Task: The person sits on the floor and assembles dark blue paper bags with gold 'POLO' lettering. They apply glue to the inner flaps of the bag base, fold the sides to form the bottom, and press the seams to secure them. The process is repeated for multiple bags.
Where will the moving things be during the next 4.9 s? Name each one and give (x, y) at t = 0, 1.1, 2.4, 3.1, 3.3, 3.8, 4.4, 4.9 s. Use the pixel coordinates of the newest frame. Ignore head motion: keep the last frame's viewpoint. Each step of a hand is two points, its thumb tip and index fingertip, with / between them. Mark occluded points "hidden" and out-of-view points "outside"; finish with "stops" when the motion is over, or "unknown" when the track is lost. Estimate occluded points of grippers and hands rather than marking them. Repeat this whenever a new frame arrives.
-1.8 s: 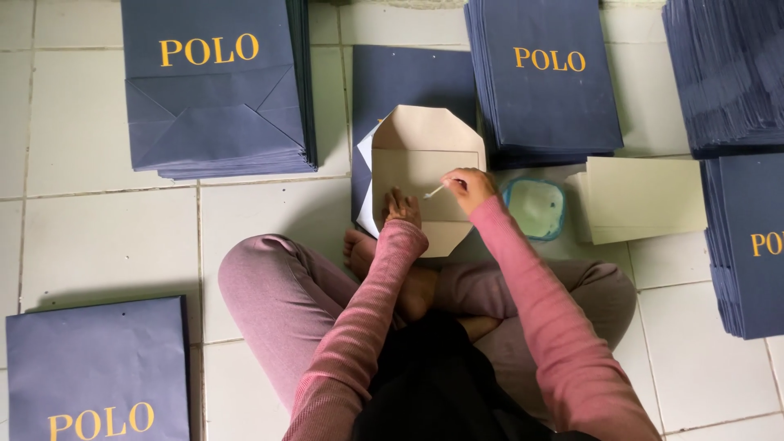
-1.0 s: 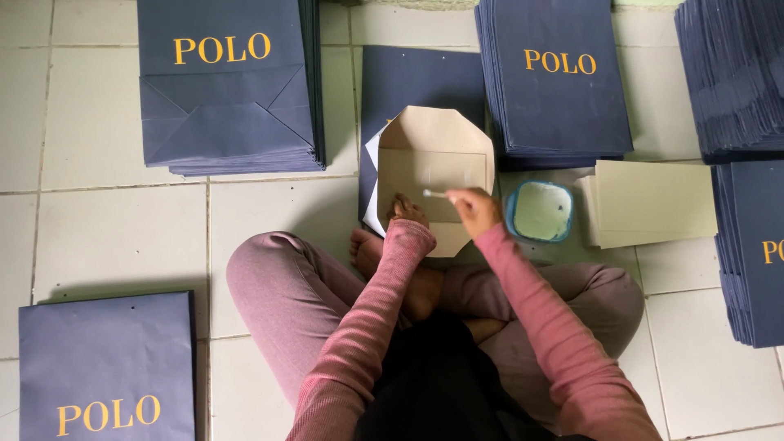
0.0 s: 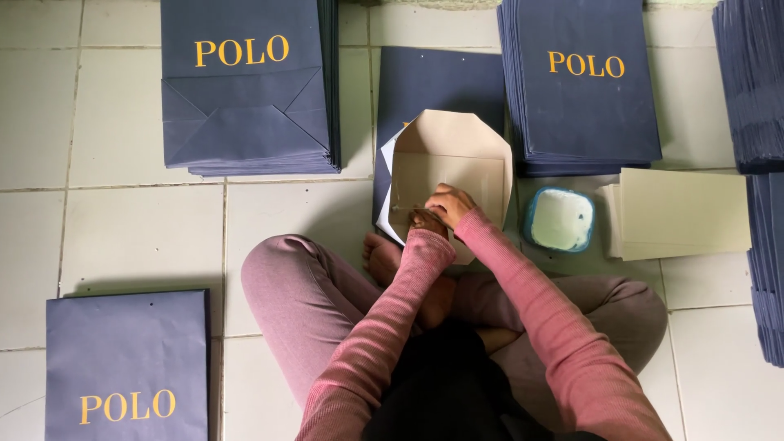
dark blue POLO paper bag: (443, 154) (439, 156) (432, 162) stops
thin glue applicator stick: (414, 207) (585, 220) (581, 244) (581, 244) (580, 246) (576, 250) (562, 259) (566, 252)
left hand: (439, 228)/(426, 213) (440, 235)/(423, 211) (403, 194)/(392, 169) (405, 202)/(400, 173) stops
right hand: (431, 207)/(429, 208) (599, 230)/(599, 222) (464, 195)/(467, 170) (454, 188)/(464, 163) (498, 190)/(493, 176) (585, 247)/(584, 246) (573, 268)/(570, 263) (580, 264)/(576, 257)

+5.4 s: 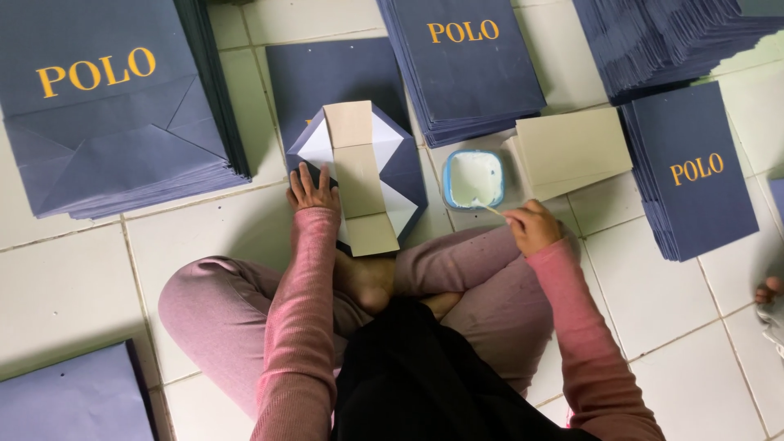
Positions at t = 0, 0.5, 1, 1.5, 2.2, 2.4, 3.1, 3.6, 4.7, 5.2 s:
dark blue POLO paper bag: (348, 145) (361, 151) stops
thin glue applicator stick: (494, 211) (356, 167) (333, 142) (318, 164) (319, 163) (343, 130) (345, 124) (325, 150) (357, 126) (346, 129)
left hand: (335, 191)/(325, 168) (320, 175)/(297, 154) stops
right hand: (508, 222)/(505, 216) (378, 182)/(371, 173) (355, 157)/(348, 151) (340, 176)/(334, 172) (341, 175)/(333, 170) (362, 146)/(355, 139) (365, 141)/(358, 135) (347, 164)/(340, 160) (367, 146)/(363, 140) (357, 146)/(354, 140)

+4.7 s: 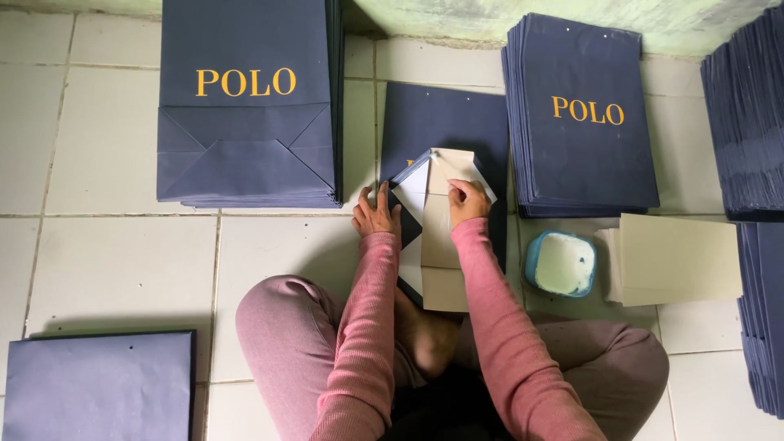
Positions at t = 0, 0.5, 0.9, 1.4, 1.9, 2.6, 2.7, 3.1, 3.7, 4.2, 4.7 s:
thin glue applicator stick: (450, 169) (439, 169) (475, 174) (468, 168) (447, 167) (602, 254) (586, 266) (576, 271) (572, 275) (505, 201) (488, 175)
right hand: (452, 188)/(449, 182) (441, 186)/(440, 180) (478, 187)/(477, 182) (468, 184)/(466, 178) (446, 186)/(445, 180) (609, 259)/(608, 252) (600, 274)/(598, 268) (591, 280)/(589, 276) (591, 286)/(589, 280) (518, 213)/(517, 208) (500, 184)/(496, 181)

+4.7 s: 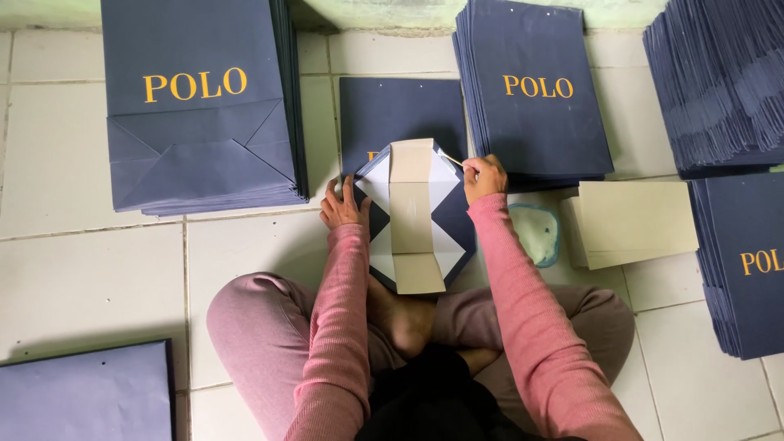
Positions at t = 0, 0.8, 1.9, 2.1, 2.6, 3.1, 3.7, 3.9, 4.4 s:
thin glue applicator stick: (454, 160) (475, 185) (466, 170) (477, 185) (455, 155) (464, 171) (488, 217) (483, 263) (486, 256)
left hand: (370, 200)/(350, 176) (370, 199)/(350, 176) (370, 198)/(351, 176) (371, 199)/(351, 175) (370, 199)/(351, 175) (370, 200)/(350, 176) (370, 201)/(351, 179) (371, 201)/(353, 179) (477, 310)/(472, 313)
right hand: (467, 168)/(463, 165) (487, 193)/(483, 191) (480, 177)/(476, 175) (488, 189)/(483, 187) (469, 160)/(463, 159) (475, 176)/(471, 175) (510, 226)/(507, 220) (504, 269)/(499, 264) (507, 268)/(503, 259)

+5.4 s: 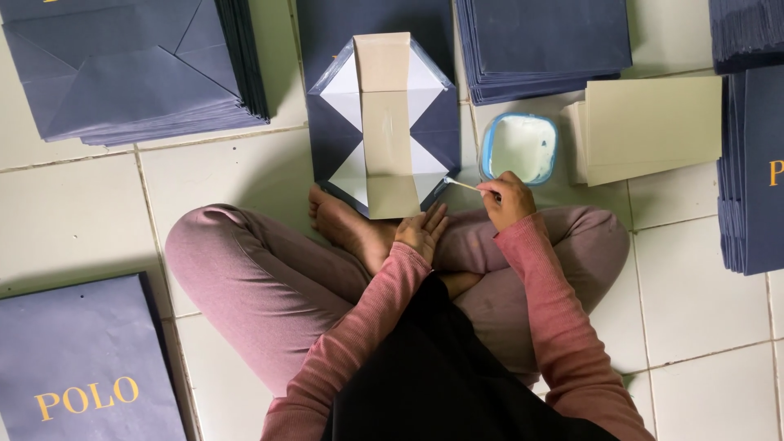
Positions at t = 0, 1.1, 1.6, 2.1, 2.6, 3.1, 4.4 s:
thin glue applicator stick: (467, 186) (466, 189) (472, 186) (466, 195) (451, 211) (449, 211) (460, 87)
left hand: (422, 214)/(419, 214) (423, 219)/(420, 216) (422, 220)/(420, 219) (423, 223)/(420, 219) (424, 223)/(419, 220) (424, 223)/(419, 220) (322, 113)/(312, 72)
right hand: (483, 195)/(478, 189) (480, 199)/(475, 194) (486, 195)/(481, 190) (481, 205)/(476, 199) (470, 217)/(465, 211) (471, 214)/(462, 210) (475, 102)/(472, 97)

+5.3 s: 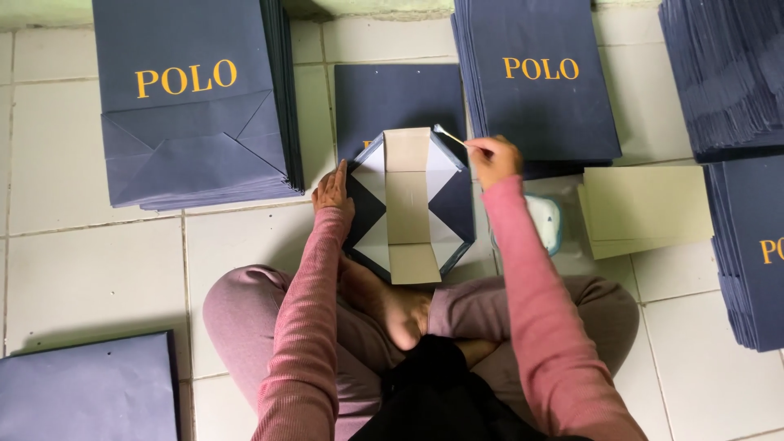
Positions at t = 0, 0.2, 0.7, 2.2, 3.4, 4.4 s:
thin glue applicator stick: (453, 138) (531, 198) hidden (575, 256) stops
left hand: (350, 202)/(343, 160) (356, 200)/(351, 163) (357, 202)/(363, 177) (392, 228)/(384, 204) (363, 231)/(360, 204) (390, 218)/(378, 184)
right hand: (472, 152)/(466, 146) (545, 211)/(545, 203) (488, 194)/(472, 164) (434, 194)/(434, 157) (396, 212)/(358, 193) (395, 214)/(386, 192)

